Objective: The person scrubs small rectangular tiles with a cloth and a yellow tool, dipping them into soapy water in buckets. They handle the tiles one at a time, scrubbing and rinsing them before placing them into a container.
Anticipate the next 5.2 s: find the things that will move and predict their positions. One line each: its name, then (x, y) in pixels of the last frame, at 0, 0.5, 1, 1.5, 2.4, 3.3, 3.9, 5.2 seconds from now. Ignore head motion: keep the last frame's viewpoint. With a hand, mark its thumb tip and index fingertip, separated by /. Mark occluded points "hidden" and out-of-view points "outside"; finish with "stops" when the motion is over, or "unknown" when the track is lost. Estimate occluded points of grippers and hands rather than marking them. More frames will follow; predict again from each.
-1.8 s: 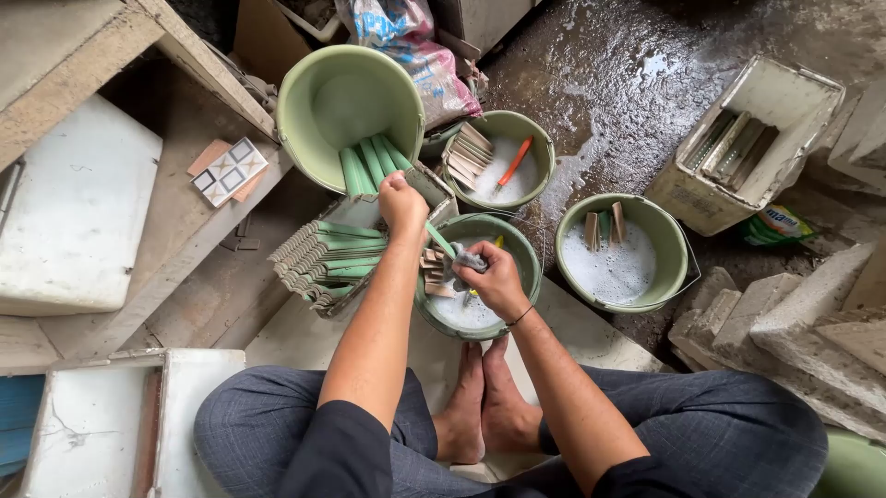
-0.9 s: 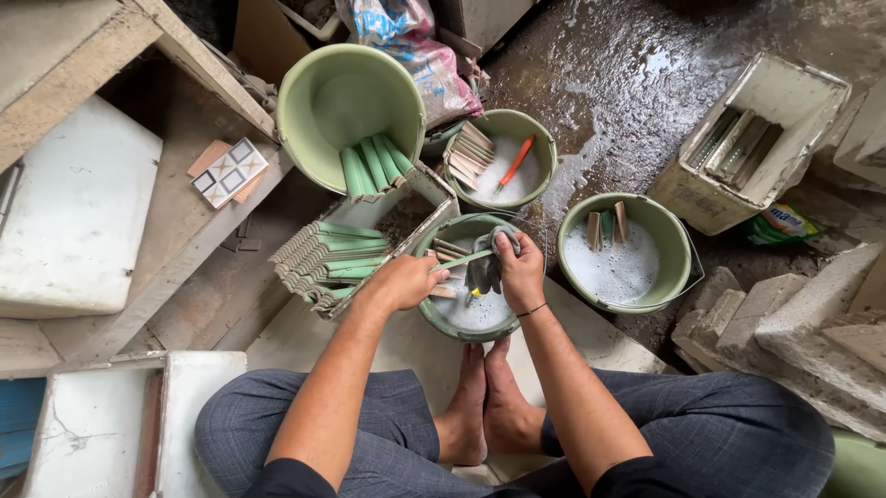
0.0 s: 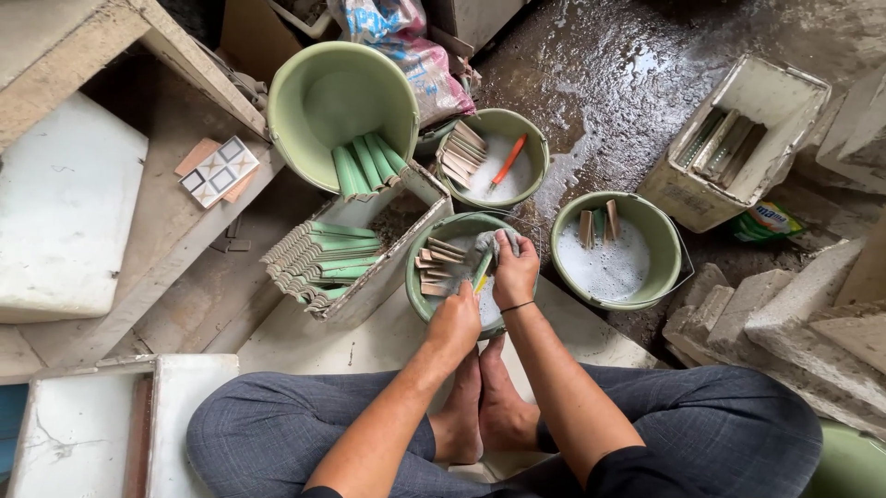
green-glazed narrow trim tile: (482, 268) (476, 270) (461, 247) (480, 268) (479, 270) (482, 273) (484, 267) (446, 235)
gray scrubbing cloth: (491, 246) (476, 257) (482, 249) (494, 242) (493, 247) (500, 248) (515, 237) (466, 268)
left hand: (475, 298)/(468, 296) (470, 299)/(463, 300) (449, 269)/(452, 256) (475, 285)/(479, 261) (469, 290)/(472, 270) (468, 296)/(473, 277) (464, 298)/(473, 271) (414, 176)/(432, 183)
right hand: (502, 232)/(507, 238) (496, 235)/(501, 242) (496, 234)/(494, 231) (495, 231)/(502, 235) (489, 235)/(496, 239) (498, 231)/(505, 238) (515, 226)/(518, 233) (452, 266)/(465, 255)

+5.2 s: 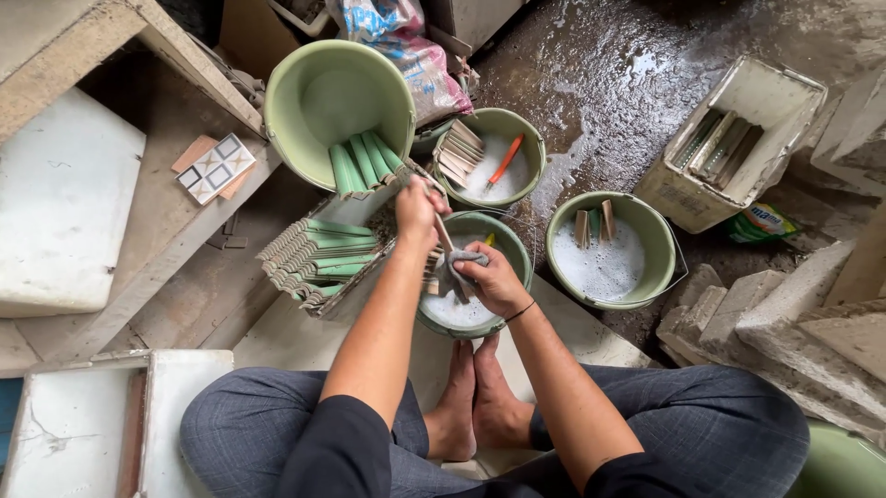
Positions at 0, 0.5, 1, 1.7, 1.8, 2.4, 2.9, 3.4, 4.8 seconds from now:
green-glazed narrow trim tile: (443, 235) (435, 230) (448, 248) (479, 253) (475, 258) (441, 245) (470, 279) (446, 239) (583, 241)
gray scrubbing cloth: (461, 268) (482, 253) (498, 248) (485, 249) (485, 248) (478, 247) (490, 246) (471, 261) (470, 255)
left hand: (412, 176)/(430, 184) (379, 179)/(392, 185) (407, 259)/(411, 247) (455, 288)/(455, 268) (447, 290)/(448, 272) (434, 268)/(433, 258) (458, 308)/(461, 292) (443, 255)/(444, 249) (472, 278)/(476, 271)
right hand: (447, 267)/(460, 256) (479, 246)/(492, 242) (519, 232)/(515, 234) (481, 238)/(492, 238) (490, 234)/(499, 235) (495, 232)/(494, 235) (484, 234)/(495, 231) (475, 238)/(473, 243) (608, 221)/(595, 222)

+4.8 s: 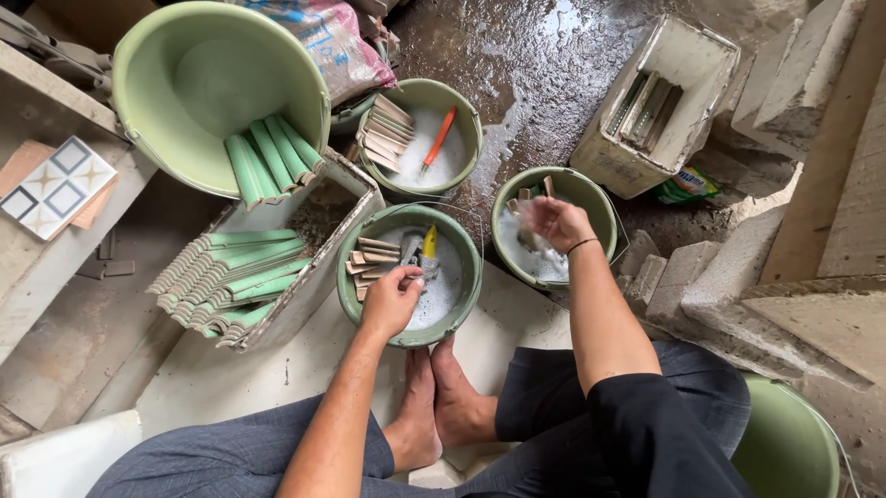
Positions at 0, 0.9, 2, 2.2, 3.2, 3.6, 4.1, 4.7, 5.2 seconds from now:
green-glazed narrow trim tile: hidden hidden hidden hidden hidden hidden (392, 254) (406, 256) (419, 254)
gray scrubbing cloth: (414, 257) (413, 260) (413, 261) (411, 262) (419, 247) (419, 254) (430, 254) (401, 275) (418, 265)
left hand: (420, 283)/(423, 273) (415, 285)/(418, 275) (414, 287)/(415, 277) (398, 280)/(400, 273) (407, 252)/(411, 240) (374, 271)/(373, 249) (371, 244)/(372, 245) (352, 288)/(358, 286) (401, 297)/(388, 278)
right hand: (551, 197)/(538, 200) (528, 221)/(526, 214) (564, 214)/(556, 214) (555, 193)/(555, 188) (446, 250)/(426, 219) (434, 252)/(424, 233) (410, 251)/(423, 243) (422, 242)/(411, 249) (421, 236)/(426, 244)

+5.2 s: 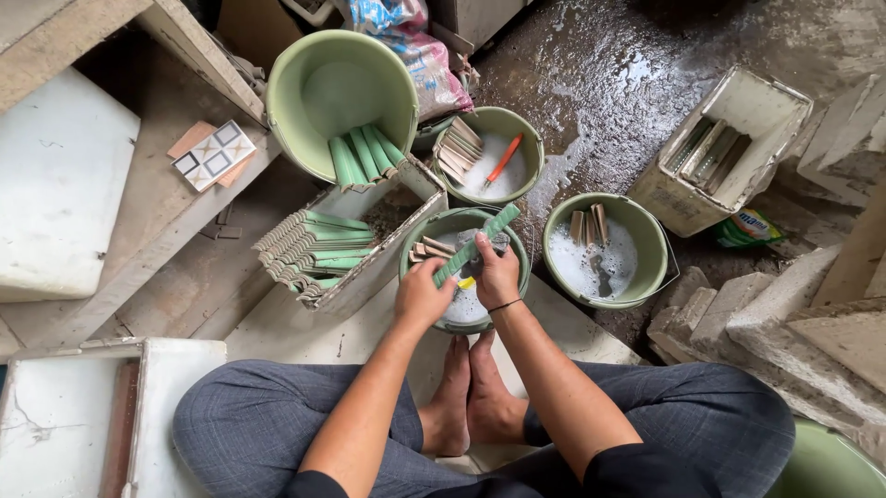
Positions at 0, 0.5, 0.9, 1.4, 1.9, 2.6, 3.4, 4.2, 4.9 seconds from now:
green-glazed narrow trim tile: (475, 245) (461, 230) (472, 260) (473, 245) (465, 269) (452, 236) (471, 244) (468, 242) (434, 212)
gray scrubbing cloth: (472, 255) (474, 251) (485, 242) (472, 260) (483, 241) (474, 255) (470, 258) (460, 259) (457, 265)
left hand: (454, 280)/(444, 263) (449, 259)/(449, 245) (462, 293)/(463, 270) (455, 279)/(459, 265) (458, 293)/(454, 271) (437, 275)/(439, 255) (454, 280)/(455, 265) (452, 279)/(453, 265) (422, 172)/(434, 179)
right hand: (479, 229)/(482, 237) (479, 241)/(476, 240) (477, 239)/(488, 235) (465, 254)/(475, 248) (476, 242)/(484, 237) (486, 233)/(483, 232) (470, 246)/(475, 245) (464, 246)/(464, 250) (451, 261)/(451, 250)

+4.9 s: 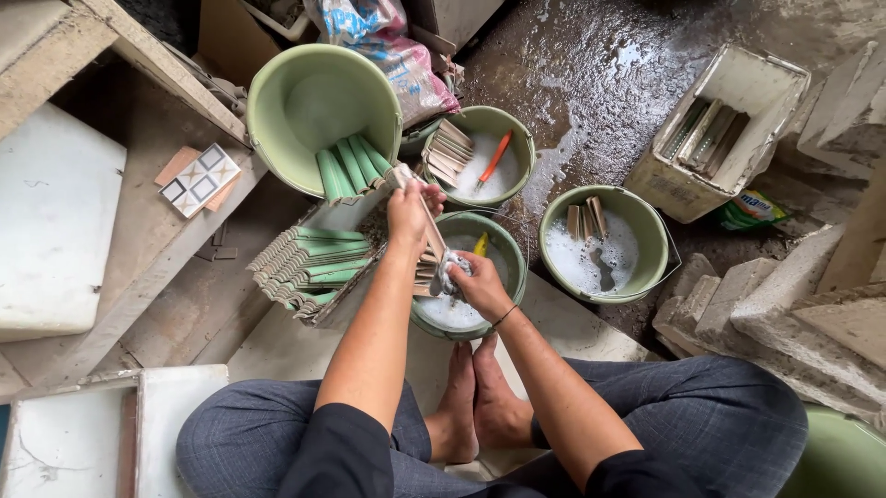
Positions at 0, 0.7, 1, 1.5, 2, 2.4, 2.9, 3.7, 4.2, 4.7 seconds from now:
green-glazed narrow trim tile: (425, 219) (422, 215) (442, 233) (454, 235) (460, 240) (460, 241) (458, 252) (456, 247) (458, 244) (448, 236)
gray scrubbing cloth: (451, 270) (465, 264) (490, 254) (461, 260) (469, 259) (466, 263) (471, 262) (465, 266) (464, 264) (457, 263)
left hand: (410, 180)/(422, 185) (399, 180)/(415, 184) (409, 230)/(404, 217) (439, 259)/(444, 247) (446, 265)/(453, 250) (445, 266)/(452, 253) (442, 280)/(450, 262) (443, 279)/(450, 261) (442, 274)/(451, 255) (434, 265)/(439, 244)
right hand: (445, 266)/(445, 255) (457, 257)/(457, 250) (495, 231)/(494, 231) (459, 251)/(461, 249) (465, 250)/(469, 247) (461, 254)/(465, 253) (466, 251)/(470, 250) (463, 255)/(466, 256) (464, 253)/(467, 253) (449, 256)/(451, 256)

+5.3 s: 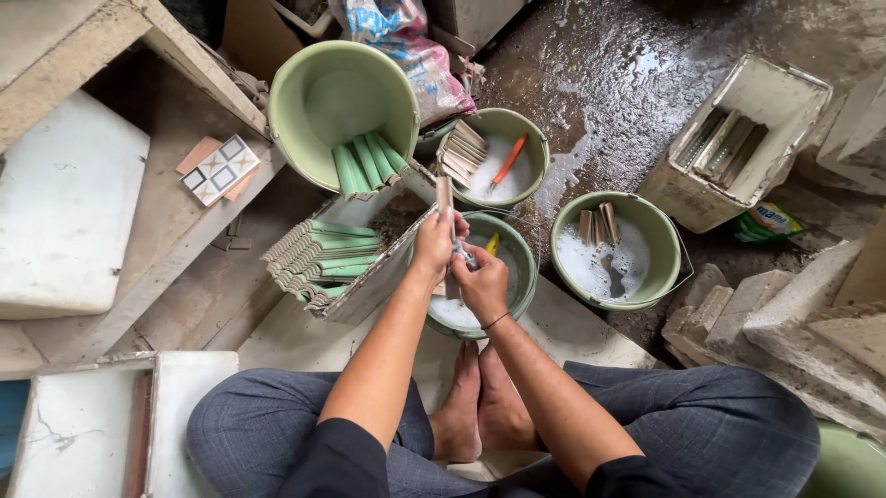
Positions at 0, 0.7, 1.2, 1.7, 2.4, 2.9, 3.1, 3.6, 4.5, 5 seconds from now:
green-glazed narrow trim tile: (447, 232) (433, 226) (471, 252) (473, 243) (472, 243) (472, 250) (479, 265) (472, 258) (460, 253) (430, 215)
gray scrubbing cloth: (465, 256) (486, 256) (504, 245) (482, 256) (478, 260) (485, 253) (504, 247) (486, 255) (475, 253) (452, 260)
left hand: (448, 209)/(462, 218) (432, 221)/(434, 215) (445, 275)/(458, 263) (455, 265)/(460, 276) (458, 266)/(463, 282) (458, 275)/(462, 290) (463, 288)/(466, 305) (457, 278)/(460, 288) (453, 257)/(452, 269) (415, 181)/(436, 192)
right hand: (455, 257)/(460, 246) (486, 239)/(486, 235) (513, 224)/(512, 224) (484, 241)/(486, 240) (478, 249)/(481, 246) (483, 241)/(487, 239) (501, 234)/(504, 234) (487, 244)/(486, 245) (467, 249)/(476, 241) (442, 259)/(445, 254)

